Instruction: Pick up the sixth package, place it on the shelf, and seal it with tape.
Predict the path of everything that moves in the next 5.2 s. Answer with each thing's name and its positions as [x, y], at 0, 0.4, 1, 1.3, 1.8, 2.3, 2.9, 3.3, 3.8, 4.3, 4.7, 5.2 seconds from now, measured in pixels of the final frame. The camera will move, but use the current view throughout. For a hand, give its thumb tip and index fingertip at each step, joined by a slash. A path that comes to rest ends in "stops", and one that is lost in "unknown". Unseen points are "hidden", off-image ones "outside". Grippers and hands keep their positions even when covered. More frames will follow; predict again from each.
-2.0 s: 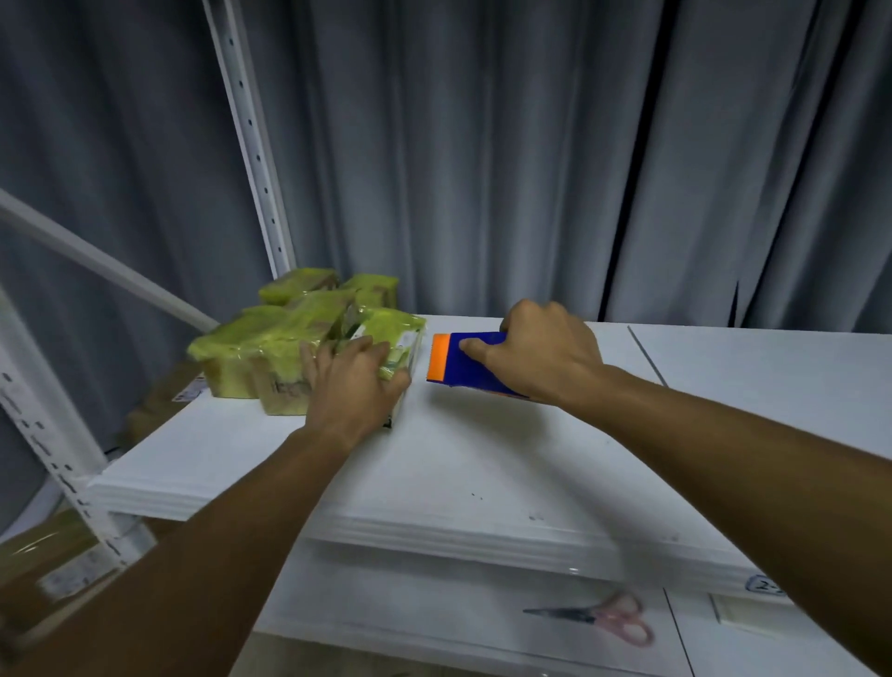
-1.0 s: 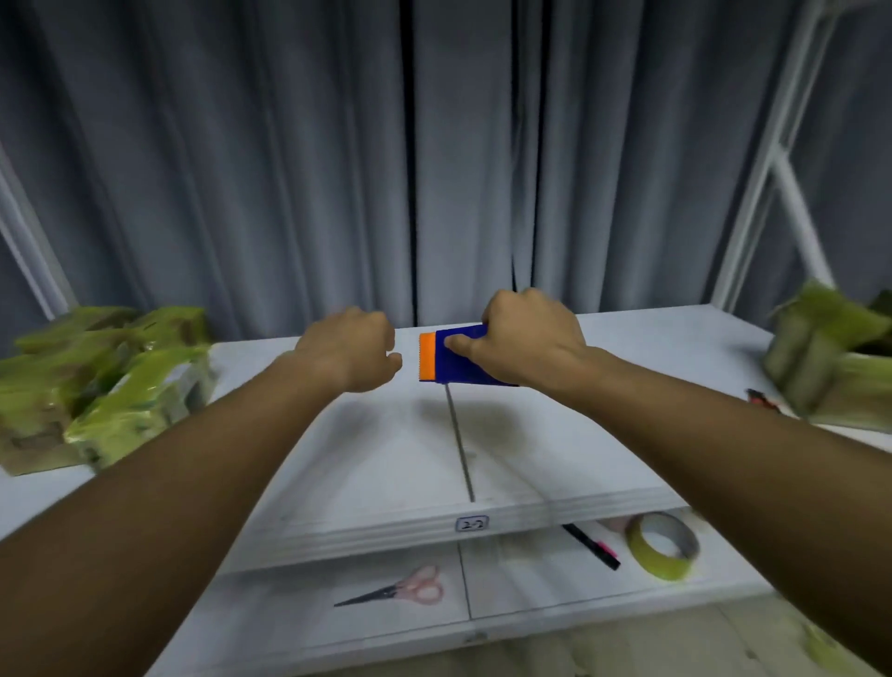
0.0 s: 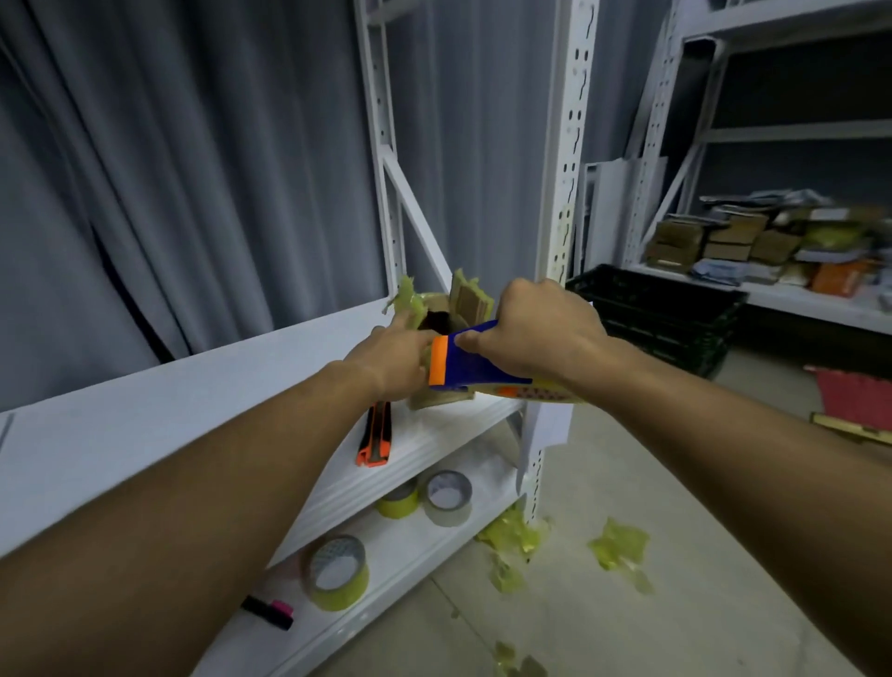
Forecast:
blue and orange tape dispenser: [493, 364] [523, 361] [439, 353] [195, 427] [56, 517] [86, 492] outside outside outside outside outside outside
yellow-taped cardboard box: [440, 332] [445, 336] [359, 317] [155, 439] [125, 489] [148, 456] [121, 527] [129, 520] [137, 527] [132, 530] [132, 529] [114, 532]
left hand: [441, 374]/[449, 347] [447, 361]/[446, 335] [295, 308]/[306, 294] outside/[25, 439] outside outside outside outside outside outside outside outside
right hand: [459, 329]/[508, 329] [484, 326]/[537, 324] [386, 311]/[445, 310] [118, 382]/[205, 374] outside/[65, 450] outside/[97, 442] outside outside outside outside outside outside

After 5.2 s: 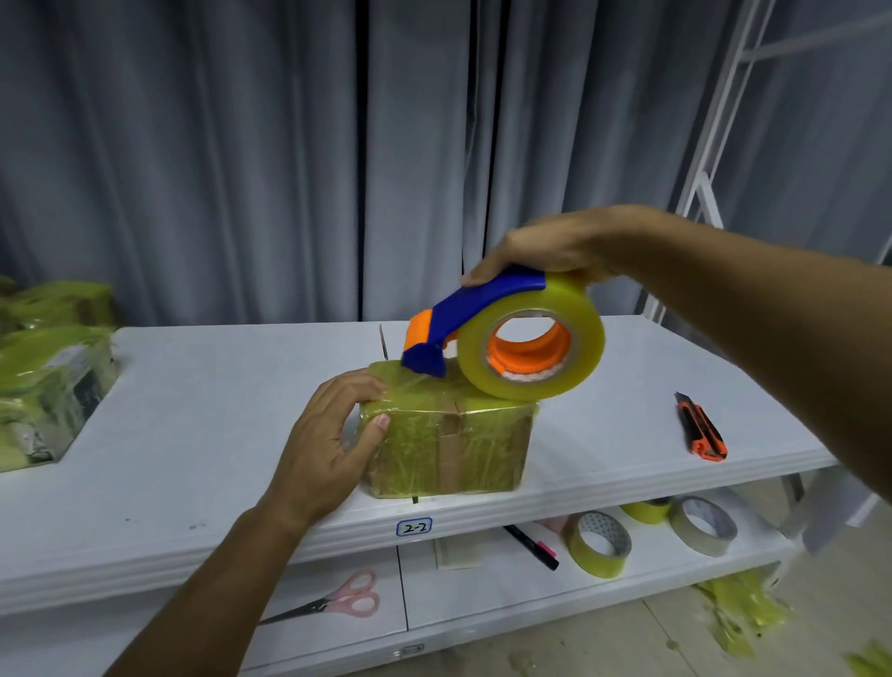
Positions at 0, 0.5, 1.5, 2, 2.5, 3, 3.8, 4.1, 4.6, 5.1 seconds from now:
blue and orange tape dispenser: [507, 331] [573, 360] [602, 402] [619, 415] [612, 413] [603, 394] [578, 372] [507, 367] [484, 366] [561, 391]
yellow-taped cardboard box: [447, 431] [461, 427] [464, 416] [464, 412] [463, 412] [454, 417] [425, 417] [406, 436] [407, 425] [407, 425]
left hand: [380, 415]/[385, 395] [418, 416]/[417, 386] [464, 419]/[449, 361] [495, 418]/[488, 373] [496, 413]/[495, 377] [528, 411]/[499, 399] [398, 411]/[421, 401] [399, 349]/[425, 363] [392, 363]/[408, 367] [349, 379]/[349, 401]
right hand: [465, 279]/[482, 297] [531, 307]/[555, 321] [580, 347]/[600, 374] [609, 367]/[609, 388] [552, 382]/[590, 368] [554, 362]/[602, 351] [545, 316]/[579, 347] [479, 306]/[507, 339] [458, 307]/[482, 336] [544, 338]/[557, 369]

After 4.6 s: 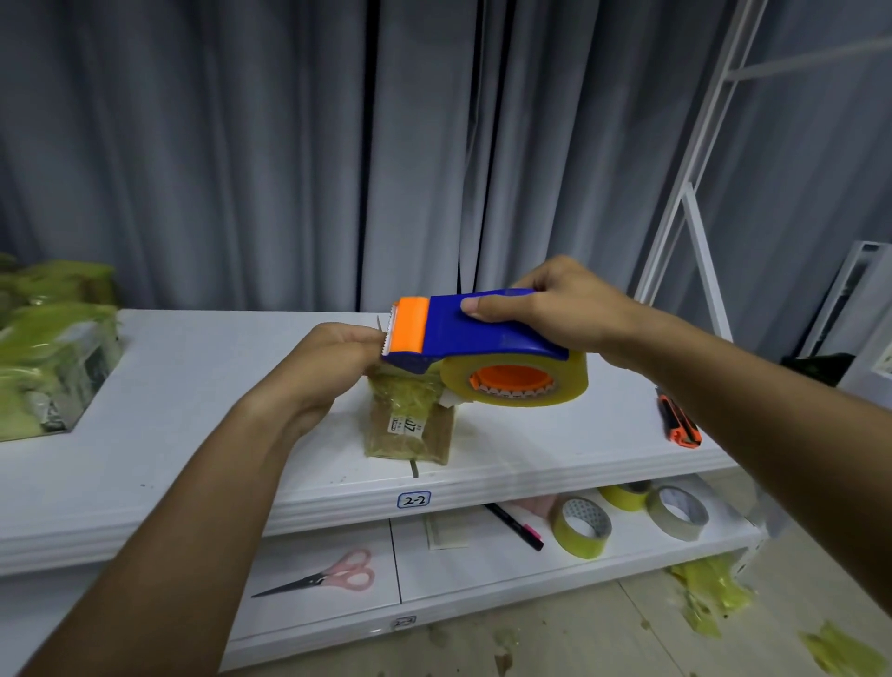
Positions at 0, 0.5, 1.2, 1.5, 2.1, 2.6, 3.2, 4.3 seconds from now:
blue and orange tape dispenser: [488, 346] [556, 371] [539, 386] [535, 385] [538, 394] [574, 405] [577, 402] [508, 385]
yellow-taped cardboard box: [411, 402] [411, 402] [411, 402] [411, 402] [459, 374] [472, 376] [457, 380] [437, 374]
left hand: [401, 343]/[417, 347] [359, 359]/[358, 380] [385, 382]/[362, 344] [372, 355]/[372, 313] [429, 375]/[447, 352] [439, 379]/[447, 375] stops
right hand: [467, 292]/[486, 320] [544, 321]/[552, 353] [515, 336]/[544, 367] [510, 331]/[538, 360] [522, 341]/[540, 367] [550, 359]/[575, 384] [541, 355]/[580, 383] [490, 351]/[508, 331]

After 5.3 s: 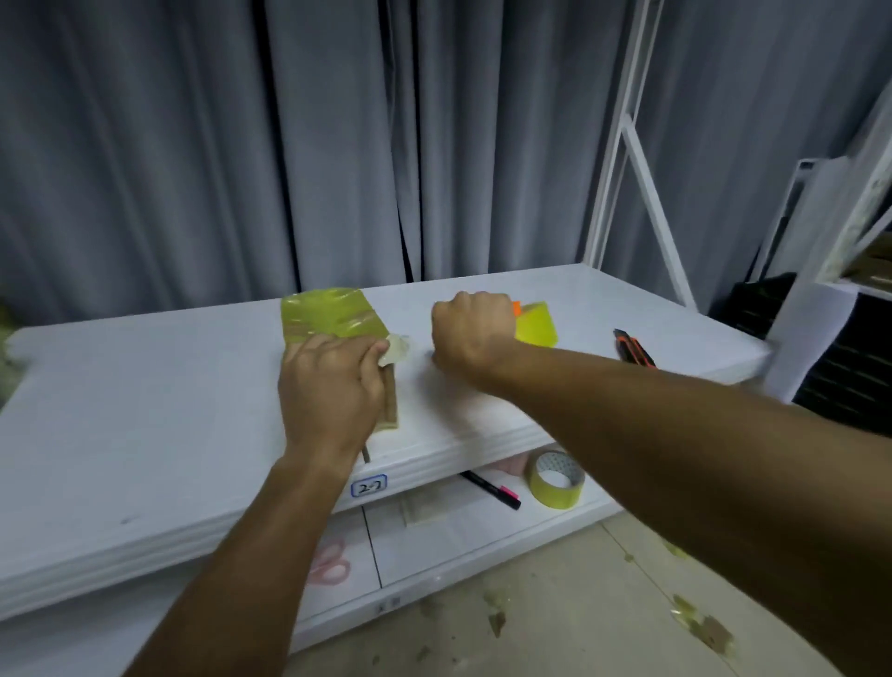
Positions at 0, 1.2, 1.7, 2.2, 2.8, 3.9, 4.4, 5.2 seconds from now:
blue and orange tape dispenser: [519, 325] [465, 339] [475, 349] [523, 335] [532, 343] [496, 335] [552, 336] [545, 360]
yellow-taped cardboard box: [337, 352] [360, 362] [358, 378] [367, 374] [420, 364] [436, 370] stops
left hand: [371, 348]/[377, 355] [383, 353]/[370, 335] [329, 356]/[346, 340] [381, 358]/[414, 334] [403, 367]/[406, 337] [399, 309]/[411, 321] [336, 304]/[339, 333] [370, 329]/[356, 302]
right hand: [442, 336]/[444, 324] [440, 313]/[492, 327] [453, 316]/[500, 333] [485, 290]/[531, 316] [498, 289]/[537, 326] [478, 286]/[501, 319] [535, 279]/[550, 315] [523, 305]/[543, 340]

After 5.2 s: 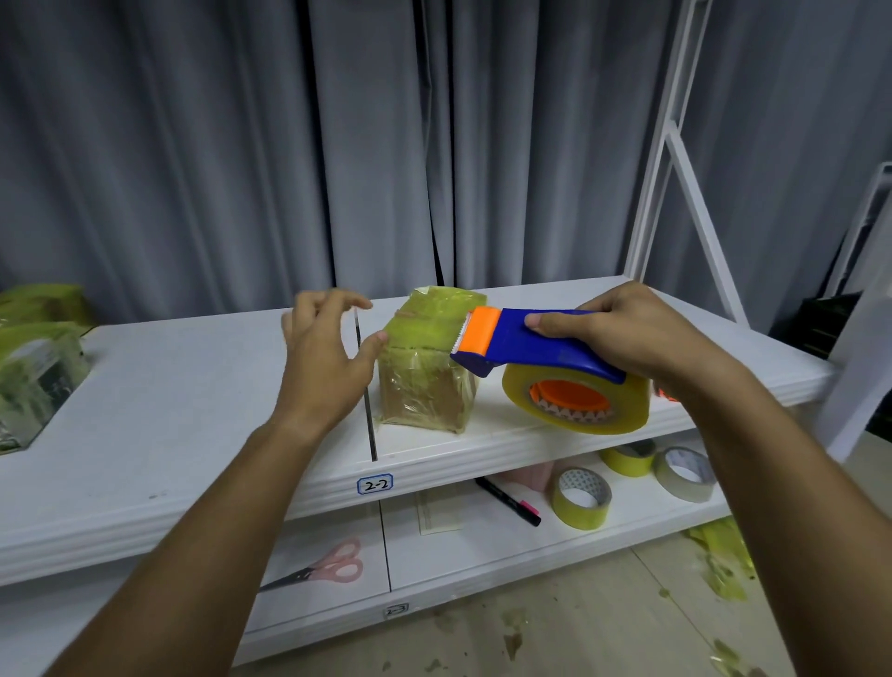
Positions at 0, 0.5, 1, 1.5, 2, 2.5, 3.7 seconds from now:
blue and orange tape dispenser: [552, 366] [548, 372] [549, 375] [561, 378] [522, 359] [546, 348] [249, 376]
yellow-taped cardboard box: [431, 359] [440, 359] [445, 354] [451, 354] [439, 358] [416, 355] outside
left hand: [382, 331]/[369, 305] [388, 355]/[413, 328] [444, 349]/[452, 348] [451, 350]/[453, 359] [461, 347]/[455, 353] [444, 352]/[418, 314] [120, 345]/[111, 329]
right hand: [528, 308]/[551, 345] [532, 313]/[555, 351] [537, 319]/[558, 358] [525, 343]/[573, 342] [513, 335]/[550, 348] [531, 326]/[569, 346] [198, 389]/[260, 395]

